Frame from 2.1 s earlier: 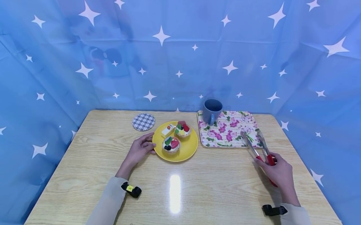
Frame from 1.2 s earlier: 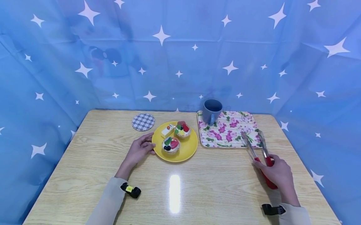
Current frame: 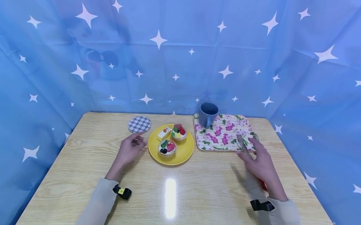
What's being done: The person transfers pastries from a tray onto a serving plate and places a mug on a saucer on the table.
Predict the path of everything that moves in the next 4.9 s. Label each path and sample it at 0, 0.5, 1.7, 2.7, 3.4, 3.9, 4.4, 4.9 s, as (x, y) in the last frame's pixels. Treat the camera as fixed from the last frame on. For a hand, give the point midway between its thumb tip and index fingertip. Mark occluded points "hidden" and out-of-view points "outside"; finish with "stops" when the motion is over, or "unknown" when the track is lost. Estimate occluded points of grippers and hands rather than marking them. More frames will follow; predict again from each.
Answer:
left hand: (148, 137) (141, 131) (136, 125) stops
right hand: (248, 144) (236, 139) (221, 126) (212, 121) (209, 120) (211, 121) stops

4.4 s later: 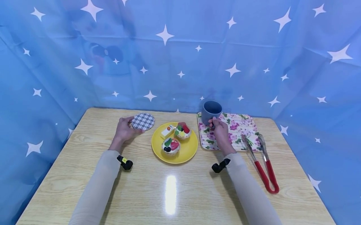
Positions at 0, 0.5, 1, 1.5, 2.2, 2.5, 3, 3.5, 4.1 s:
blue mug: (212, 112) (211, 111) (210, 108) (205, 105) (195, 104) (190, 104) (182, 103) (176, 102) (169, 102)
right hand: (217, 120) (217, 119) (216, 116) (212, 114) (202, 114) (197, 113) (189, 112) (183, 111) (176, 110)

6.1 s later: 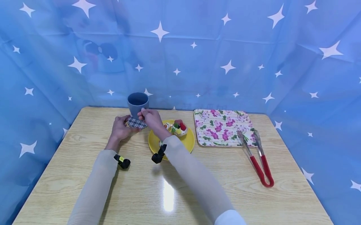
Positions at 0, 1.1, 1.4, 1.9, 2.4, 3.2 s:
right hand: (144, 112) (141, 117) (142, 120) (146, 120) (152, 120) (168, 122)

